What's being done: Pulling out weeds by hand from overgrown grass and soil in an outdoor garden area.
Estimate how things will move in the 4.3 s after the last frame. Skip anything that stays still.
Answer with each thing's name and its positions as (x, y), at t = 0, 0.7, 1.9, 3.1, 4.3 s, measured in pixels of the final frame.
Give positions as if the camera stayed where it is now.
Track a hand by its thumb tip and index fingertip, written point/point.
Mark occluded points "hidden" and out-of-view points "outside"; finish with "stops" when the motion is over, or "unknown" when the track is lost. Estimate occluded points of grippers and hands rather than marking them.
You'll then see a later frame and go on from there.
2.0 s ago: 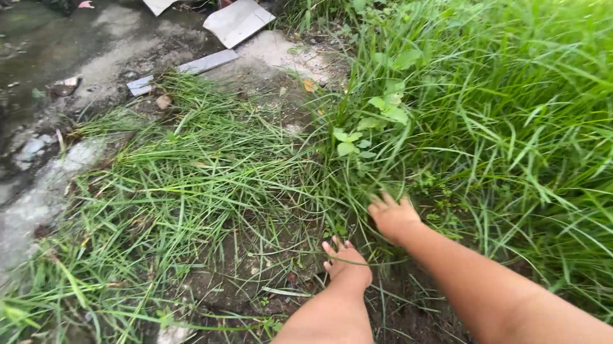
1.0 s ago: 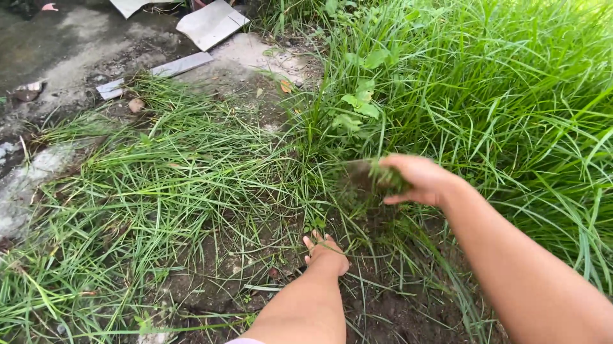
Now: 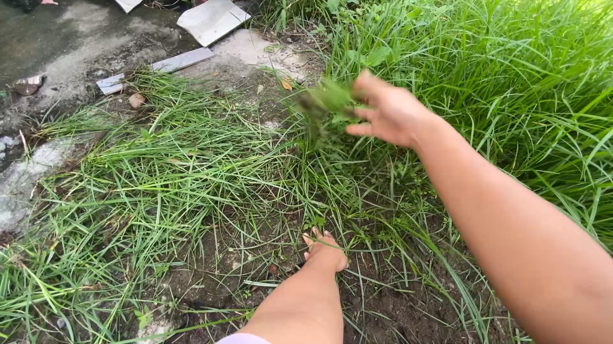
small leafy weed clump with roots: (324, 103) (177, 117) stops
grass clump with muddy roots: hidden (396, 215) (427, 164) (386, 162) hidden
right hand: (353, 121)/(353, 126) (410, 226)/(408, 224) (440, 147)/(430, 156) (376, 128)/(380, 147) (367, 220)/(372, 220)

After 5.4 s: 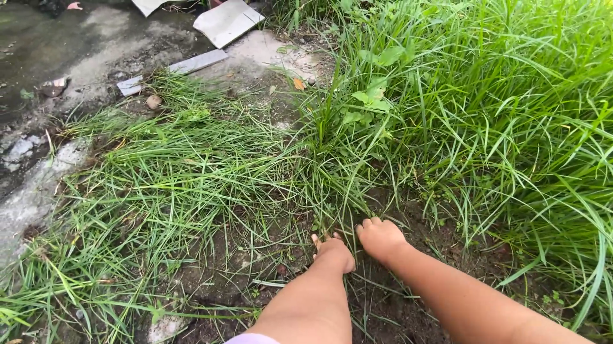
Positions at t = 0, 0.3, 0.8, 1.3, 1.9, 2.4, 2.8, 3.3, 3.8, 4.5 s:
thin weed sprigs: (368, 218) (366, 229) (374, 165) hidden hidden hidden hidden hidden hidden hidden
long grass clump with roots: hidden hidden hidden hidden (349, 187) (405, 175) (408, 184) (412, 199) (411, 194) (133, 93)
left hand: (350, 267)/(334, 230) (345, 264)/(332, 231) (348, 261)/(332, 229) (341, 264)/(331, 229) (337, 266)/(330, 228) (339, 262)/(331, 228) (340, 263)/(330, 225) (349, 257)/(333, 235) (414, 176)/(412, 188) (258, 100)/(187, 101)
right hand: (367, 239)/(365, 233) (381, 235)/(378, 236) (404, 171)/(413, 173) (371, 223)/(365, 226) (347, 203)/(348, 204) (413, 175)/(417, 177) (404, 194)/(409, 200) (421, 206)/(413, 220) (404, 197)/(407, 197) (416, 249)/(431, 227)

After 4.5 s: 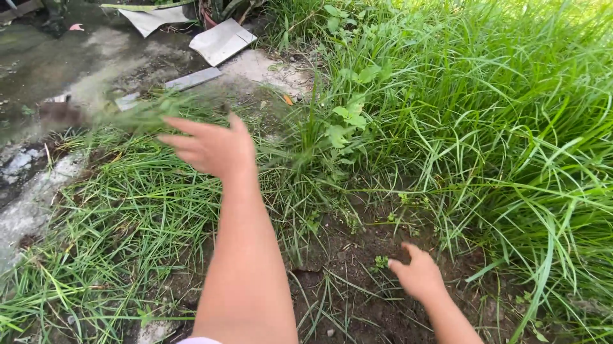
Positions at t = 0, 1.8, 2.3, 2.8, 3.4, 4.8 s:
handful of leafy weeds: hidden (341, 199) (333, 213) (312, 219) (330, 222) (324, 229)
left hand: (238, 121)/(171, 122) (271, 297)/(261, 264) (316, 270)/(268, 241) (318, 271)/(270, 239) (304, 262)/(272, 238) (322, 273)/(274, 239)
right hand: (390, 260)/(404, 240) (345, 213)/(340, 206) (324, 236)/(336, 228) (318, 235)/(311, 223) (324, 235)/(329, 240) (323, 236)/(334, 235)

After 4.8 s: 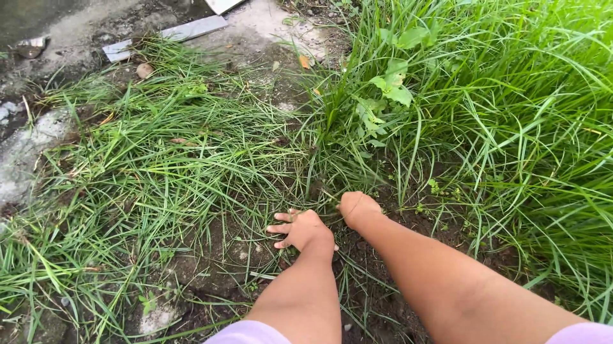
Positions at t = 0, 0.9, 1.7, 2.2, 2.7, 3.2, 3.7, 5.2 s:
handful of leafy weeds: (339, 201) (324, 125) (175, 94) stops
bunch of long grass blades: hidden hidden (311, 165) (341, 169) (285, 164) (191, 126) (216, 137) hidden
left hand: (337, 247)/(287, 208) (334, 245)/(287, 208) (299, 223)/(281, 209) (330, 238)/(285, 202) (311, 216)/(283, 200) (300, 219)/(284, 200) (302, 220)/(286, 200) (319, 235)/(286, 200)
right hand: (338, 207)/(349, 207) (314, 108)/(333, 112) (318, 183)/(315, 174) (357, 166)/(359, 169) (285, 189)/(290, 152) (202, 123)/(197, 97) (303, 181)/(297, 173) (326, 173)/(337, 171)

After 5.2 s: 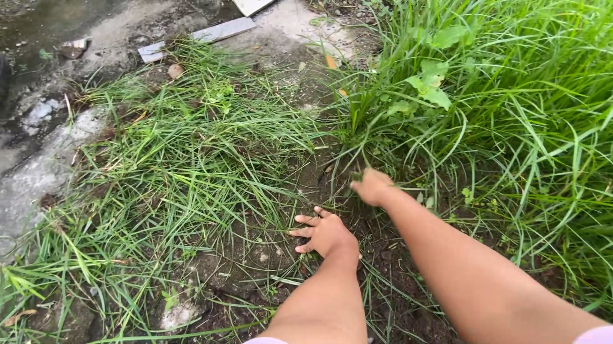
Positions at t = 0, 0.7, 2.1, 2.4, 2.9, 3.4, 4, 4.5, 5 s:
grass tuft with broad leaf: (360, 175) (395, 204) hidden hidden hidden hidden hidden hidden hidden
grass tuft with pale stem: hidden hidden (361, 145) (362, 146) (366, 154) (424, 185) (397, 231) (371, 262) (370, 274)
left hand: (347, 246)/(314, 207) (331, 232)/(316, 207) (326, 227)/(313, 207) (328, 228)/(314, 206) (333, 223)/(319, 204) (359, 258)/(325, 212) (329, 247)/(312, 227) (290, 251)/(255, 224) (288, 260)/(251, 232)
right hand: (356, 181)/(367, 179) (390, 182)/(391, 187) (358, 163)/(364, 156) (357, 158)/(362, 164) (364, 163)/(363, 172) (432, 200)/(424, 212) (403, 247)/(410, 249) (383, 280)/(388, 283) (383, 288)/(386, 290)

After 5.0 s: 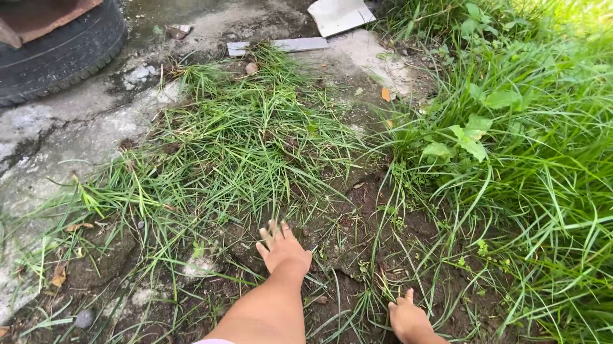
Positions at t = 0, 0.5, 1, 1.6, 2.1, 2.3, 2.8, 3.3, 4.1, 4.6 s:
grass tuft with pale stem: (381, 291) (384, 221) hidden hidden hidden hidden hidden hidden hidden hidden
dark muddy stone: hidden hidden hidden (464, 333) (469, 333) (469, 281) (456, 273) (428, 275) hidden hidden
small weed sprig: hidden hidden hidden hidden hidden hidden hidden hidden (419, 248) (431, 132)
left hand: (310, 253)/(283, 219) (306, 243)/(278, 223) (328, 258)/(281, 225) (395, 230)/(381, 224) (375, 306)/(380, 255) (378, 306)/(379, 255) (377, 299)/(375, 256) (388, 296)/(377, 256) (386, 288)/(379, 254) (388, 289)/(380, 255)
right hand: (392, 308)/(394, 311) (379, 199)/(390, 200) (432, 258)/(454, 236) outside/(474, 306) outside/(467, 331) (460, 296)/(469, 273) (451, 275)/(464, 267) (432, 255)/(419, 258) (419, 263)/(421, 264) (417, 196)/(418, 198)

